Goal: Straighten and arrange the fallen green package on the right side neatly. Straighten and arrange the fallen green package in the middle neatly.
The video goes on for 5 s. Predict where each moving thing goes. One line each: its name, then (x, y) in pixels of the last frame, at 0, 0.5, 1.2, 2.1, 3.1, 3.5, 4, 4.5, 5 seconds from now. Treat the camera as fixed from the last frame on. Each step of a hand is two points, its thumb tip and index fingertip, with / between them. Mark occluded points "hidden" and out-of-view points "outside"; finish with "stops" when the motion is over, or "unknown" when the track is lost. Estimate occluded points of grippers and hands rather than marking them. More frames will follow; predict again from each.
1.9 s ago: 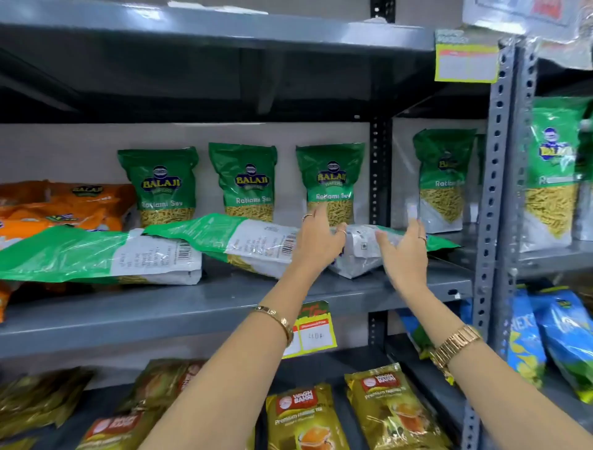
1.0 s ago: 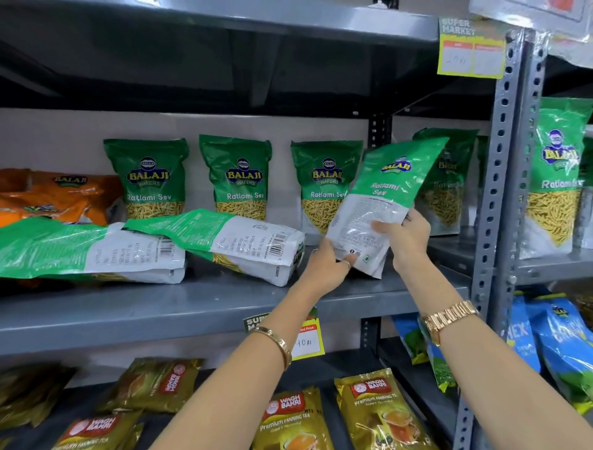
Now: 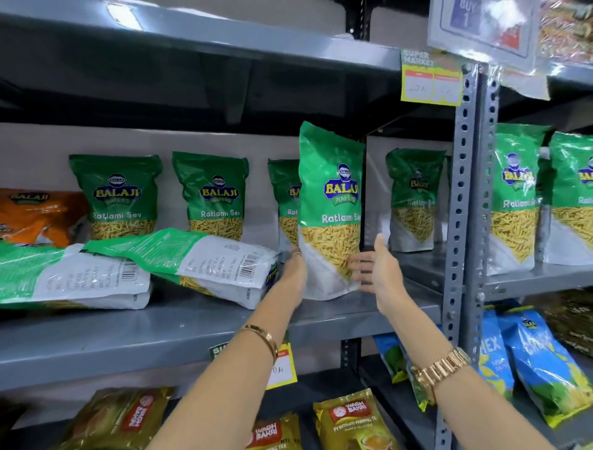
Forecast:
green Balaji Ratlami Sev pouch: (330, 212) (327, 211) (347, 210) (349, 215) stops
green Balaji Ratlami Sev pouch: (190, 263) (190, 263) (190, 263) (190, 263) (219, 214) stops
left hand: (297, 243)/(300, 256) (315, 255)/(286, 254) (333, 277)/(310, 268) (205, 262)/(174, 250) (210, 267)/(195, 229) (183, 237)/(213, 244) (211, 256)/(211, 251) (195, 237)/(195, 250) (199, 263)/(175, 264)
right hand: (379, 234)/(347, 259) (349, 252)/(348, 258) (372, 255)/(368, 256) (276, 227)/(271, 215) (229, 272)/(237, 255) (241, 264)/(235, 259) (249, 238)/(233, 256) (251, 262)/(248, 264) (248, 262)/(246, 257)

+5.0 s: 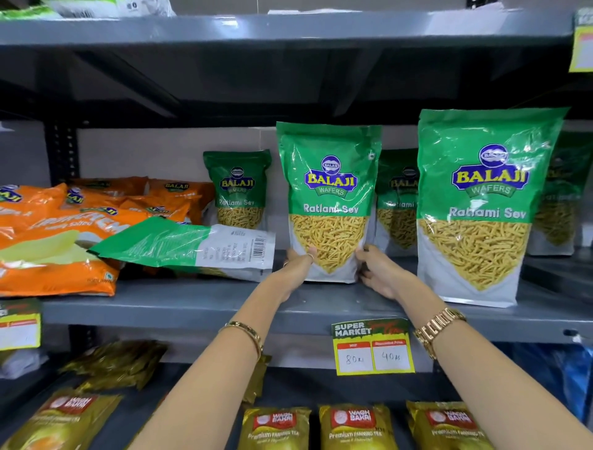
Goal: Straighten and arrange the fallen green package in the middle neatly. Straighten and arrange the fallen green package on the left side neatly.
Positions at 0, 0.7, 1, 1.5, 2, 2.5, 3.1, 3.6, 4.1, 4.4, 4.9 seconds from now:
green Balaji Ratlami Sev pouch: (481, 207) (481, 207) (481, 207) (478, 206) (474, 205) (433, 210) stops
green Balaji Ratlami Sev pouch: (188, 247) (188, 247) (188, 247) (188, 247) (188, 247) (188, 247) (188, 247) (196, 247) (219, 212) (233, 205) (233, 204)
left hand: (313, 248)/(289, 247) (308, 249)/(291, 252) (350, 251)/(316, 222) (454, 268)/(408, 238) (454, 281)/(426, 243) (321, 206)/(299, 168) (169, 240)/(118, 223) (201, 244)/(184, 247) (209, 211)/(201, 189) (215, 207)/(224, 175) (204, 220)/(230, 230)
right hand: (356, 251)/(352, 246) (366, 256)/(359, 258) (428, 247)/(425, 241) (494, 254)/(523, 246) (499, 254)/(520, 248) (412, 208)/(411, 188) (232, 200)/(235, 177) (230, 226)/(242, 228) (222, 233)/(256, 218) (221, 246)/(260, 229) (250, 240)/(256, 236)

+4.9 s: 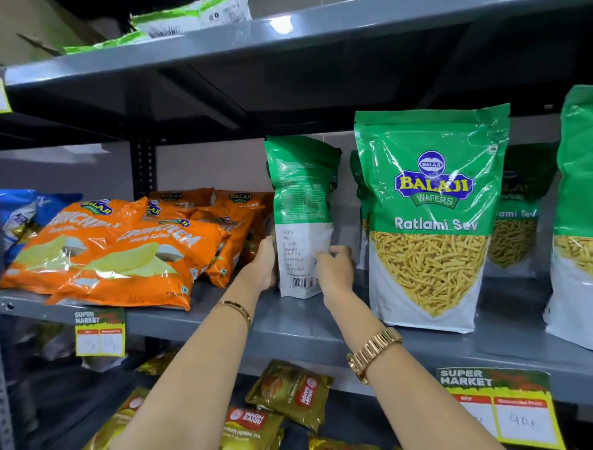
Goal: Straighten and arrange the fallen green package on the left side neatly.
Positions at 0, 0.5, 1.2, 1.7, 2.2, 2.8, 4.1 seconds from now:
green Balaji Ratlami Sev pouch: (303, 216) (293, 217) (295, 215) (296, 216) (284, 215) (276, 218) (276, 218)
left hand: (272, 232)/(298, 243) (287, 247)/(294, 248) (272, 226)/(279, 239) (281, 242)/(262, 257) (273, 250)/(257, 261) (271, 264)/(240, 259) (271, 292)/(255, 256)
right hand: (322, 255)/(327, 250) (312, 249)/(301, 248) (317, 261)/(315, 252) (313, 275)/(320, 263) (307, 282)/(320, 268) (313, 238)/(324, 210) (294, 109)/(295, 102)

